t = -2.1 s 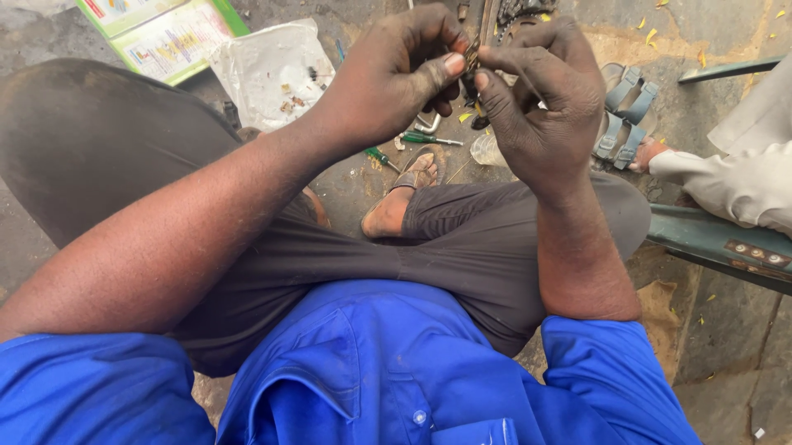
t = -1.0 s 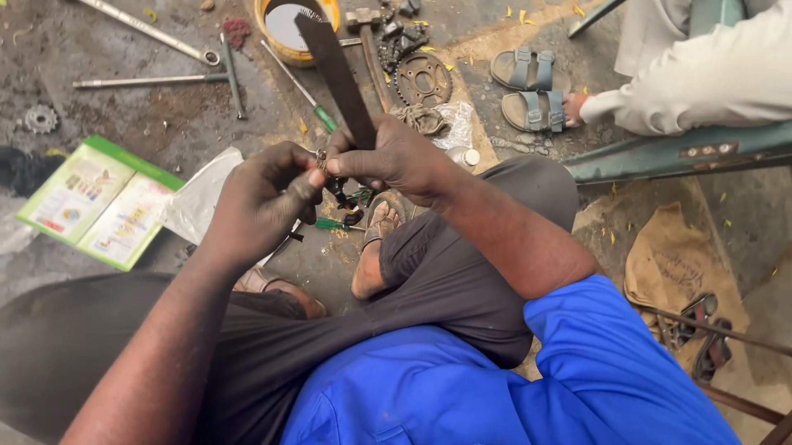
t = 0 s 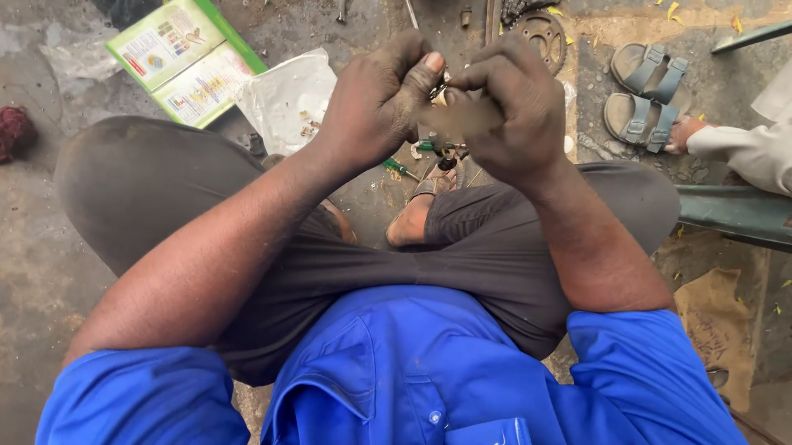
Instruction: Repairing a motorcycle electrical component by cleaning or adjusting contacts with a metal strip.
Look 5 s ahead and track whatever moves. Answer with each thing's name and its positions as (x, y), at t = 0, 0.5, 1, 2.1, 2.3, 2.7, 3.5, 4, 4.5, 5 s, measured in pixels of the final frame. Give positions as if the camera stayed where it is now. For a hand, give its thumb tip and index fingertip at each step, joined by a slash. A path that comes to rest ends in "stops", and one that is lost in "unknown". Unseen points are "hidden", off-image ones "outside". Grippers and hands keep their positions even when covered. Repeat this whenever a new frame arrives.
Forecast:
flat dark metal strip: (460, 117) (512, 44) (450, 129) (372, 145) (429, 49) (442, 33) (429, 105) (416, 88) (414, 100) (436, 38)
black switch assembly with wiring harness: (442, 133) (444, 131) (443, 146) (419, 162) (420, 138) (420, 137) (412, 148) (414, 145) (413, 149) (418, 136)
left hand: (437, 58)/(424, 75) (452, 67)/(432, 73) (441, 60)/(428, 91) (423, 98)/(393, 101) (430, 90)/(409, 95) (429, 85)/(409, 90) (416, 87)/(391, 97) (415, 85)/(394, 88) (418, 93)/(400, 88) (424, 87)/(402, 87)
right hand: (447, 89)/(464, 83) (472, 87)/(464, 89) (445, 99)/(461, 94) (425, 123)/(437, 104) (419, 114)/(413, 106) (413, 111)/(411, 120) (417, 118)/(430, 111) (415, 114)/(422, 118) (413, 119)/(420, 115) (416, 112)/(415, 118)

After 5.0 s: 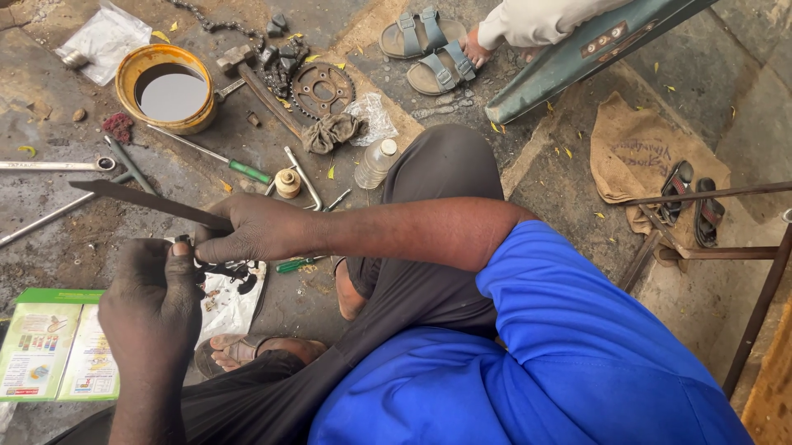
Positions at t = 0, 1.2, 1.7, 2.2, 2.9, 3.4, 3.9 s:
flat dark metal strip: (158, 204) (194, 186) (188, 181) (203, 176) (199, 169) (197, 178) (195, 181)
black switch assembly with wiring harness: (223, 269) (206, 257) (208, 257) (219, 251) (213, 261) (198, 248) (212, 249)
left hand: (181, 244)/(172, 255) (161, 219)/(164, 233) (170, 215)/(171, 225) (200, 233)/(191, 237) (190, 224)/(203, 231) (173, 229)/(172, 232) (187, 228)/(191, 233)
right hand: (200, 260)/(212, 258) (185, 240)/(184, 228) (170, 218)/(168, 212) (209, 215)/(186, 207) (179, 203)/(181, 194) (170, 204)/(184, 207) (182, 220)/(185, 214)

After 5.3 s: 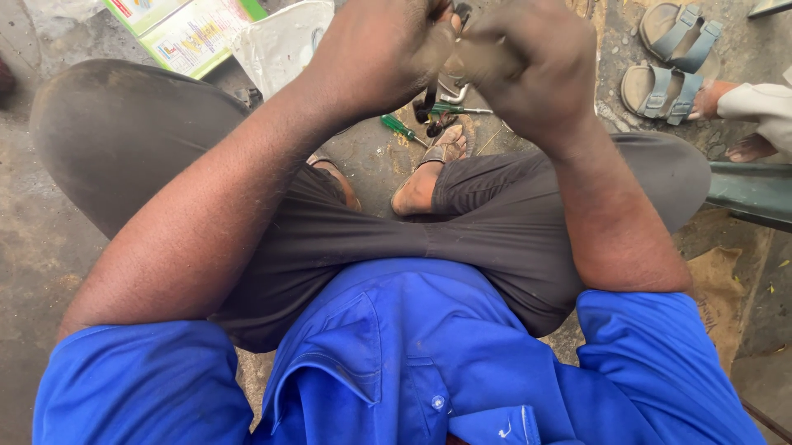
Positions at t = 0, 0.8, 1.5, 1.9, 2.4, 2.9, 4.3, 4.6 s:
flat dark metal strip: (476, 59) (516, 24) (511, 25) (523, 25) (491, 50) (520, 24) (530, 25) (552, 20)
black switch assembly with wiring harness: (431, 101) (431, 106) (428, 108) (422, 107) (420, 112) (424, 113) (446, 88) (442, 99)
left hand: (456, 26)/(438, 25) (455, 25)/(444, 15) (458, 34)/(445, 27) (454, 25)/(440, 17) (473, 58)/(436, 34) (463, 38)/(452, 27) (449, 35)/(448, 14) (459, 60)/(458, 29)
right hand: (461, 50)/(481, 46) (478, 56)/(478, 53) (467, 49)/(468, 54) (477, 46)/(480, 53) (456, 48)/(470, 52) (483, 30)/(479, 37) (479, 36)/(482, 38) (490, 34)/(501, 4)

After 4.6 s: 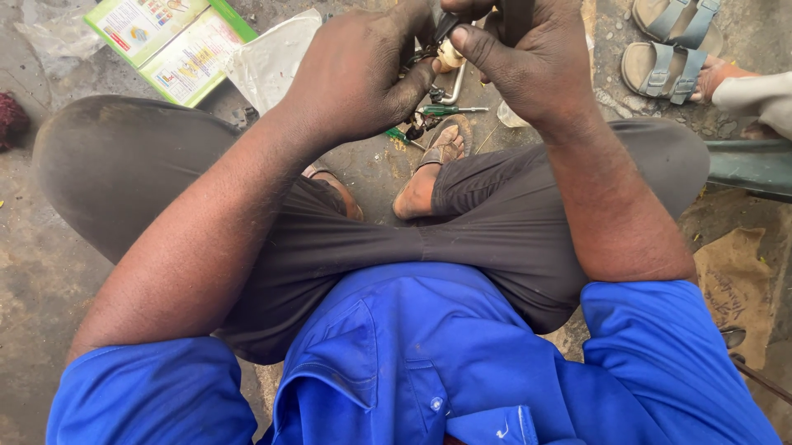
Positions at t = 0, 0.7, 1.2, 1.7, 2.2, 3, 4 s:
flat dark metal strip: (516, 19) (501, 18) (490, 18) (456, 72) (485, 22) (427, 99) (469, 19)
black switch assembly with wiring harness: (418, 105) (426, 98) (430, 100) (432, 110) (421, 109) (419, 128) (410, 115)
left hand: (431, 66)/(426, 37) (419, 28)/(420, 17) (428, 38)/(429, 19) (435, 31)/(416, 45) (433, 27)/(419, 24) (433, 31)/(414, 43) (433, 32)/(420, 24)
right hand: (457, 38)/(464, 8) (466, 17)/(457, 22) (458, 37)/(449, 41) (430, 49)/(453, 47) (452, 41)/(446, 53) (428, 58)/(446, 53) (453, 41)/(442, 44)

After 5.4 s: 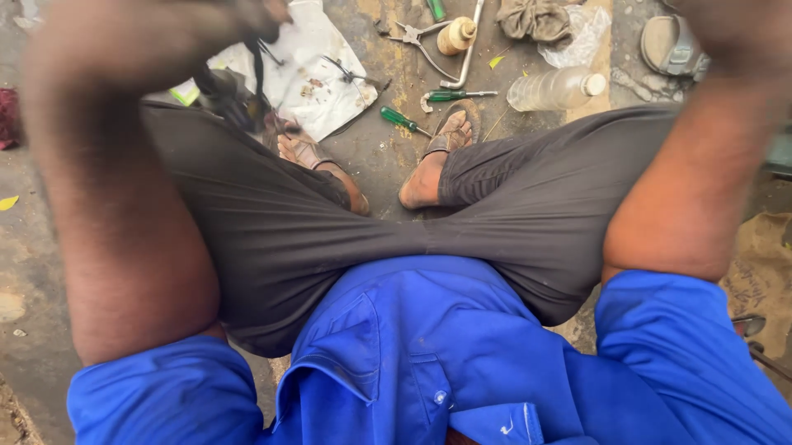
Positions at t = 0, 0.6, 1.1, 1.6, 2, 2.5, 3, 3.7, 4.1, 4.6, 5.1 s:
flat dark metal strip: hidden hidden hidden (495, 6) outside outside outside outside outside outside outside
black switch assembly with wiring harness: (241, 89) (360, 88) (377, 105) (405, 93) (406, 88) (420, 62) (370, 64) (371, 88) (367, 96) (359, 123) (324, 39)
small black switch contact block: hidden hidden hidden hidden hidden hidden (447, 15) (466, 17) (462, 28) (478, 20) outside
left hand: (274, 14)/(282, 13) (378, 21)/(359, 28) (424, 57)/(398, 28) (430, 50)/(416, 6) (433, 50)/(414, 13) (432, 63)/outside (411, 28)/outside (420, 21)/outside (412, 1)/outside (433, 36)/(454, 18) outside
right hand: (502, 31)/(508, 35) (502, 6)/(494, 15) (475, 1)/(464, 10) (451, 18)/(445, 8) (449, 17)/(441, 7) (445, 12)/outside (461, 1)/outside outside (471, 18)/(463, 11) outside/(488, 5) outside

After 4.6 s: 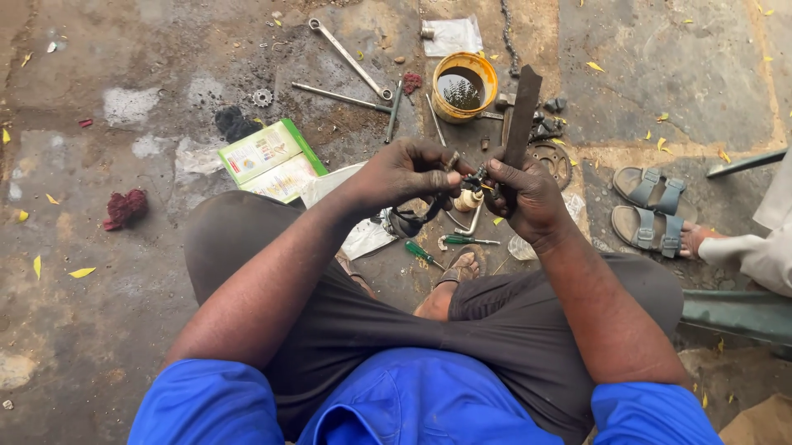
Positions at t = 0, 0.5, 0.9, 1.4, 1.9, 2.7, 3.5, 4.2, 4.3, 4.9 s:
flat dark metal strip: (520, 124) (523, 143) (500, 156) (475, 142) (510, 136) (570, 153) (570, 179) (573, 207) (572, 201) (575, 187)
black switch assembly with wiring harness: (415, 214) (400, 171) (364, 172) (334, 214) (330, 181) stops
small black switch contact block: (483, 177) (488, 161) (474, 161) (448, 177) (464, 155) (456, 169) (450, 174) stops
left hand: (456, 180)/(468, 173) (428, 131)/(433, 132) (395, 129)/(383, 131) (369, 190)/(360, 190) (436, 155)/(444, 136) (445, 163)/(457, 174) (441, 161)/(452, 182) stops
right hand: (494, 163)/(489, 170) (512, 162)/(485, 143) (480, 166)/(465, 141) (448, 186)/(441, 169) (465, 162)/(469, 145) (614, 127)/(553, 141) (488, 174)/(499, 165) (459, 180)/(468, 174) stops

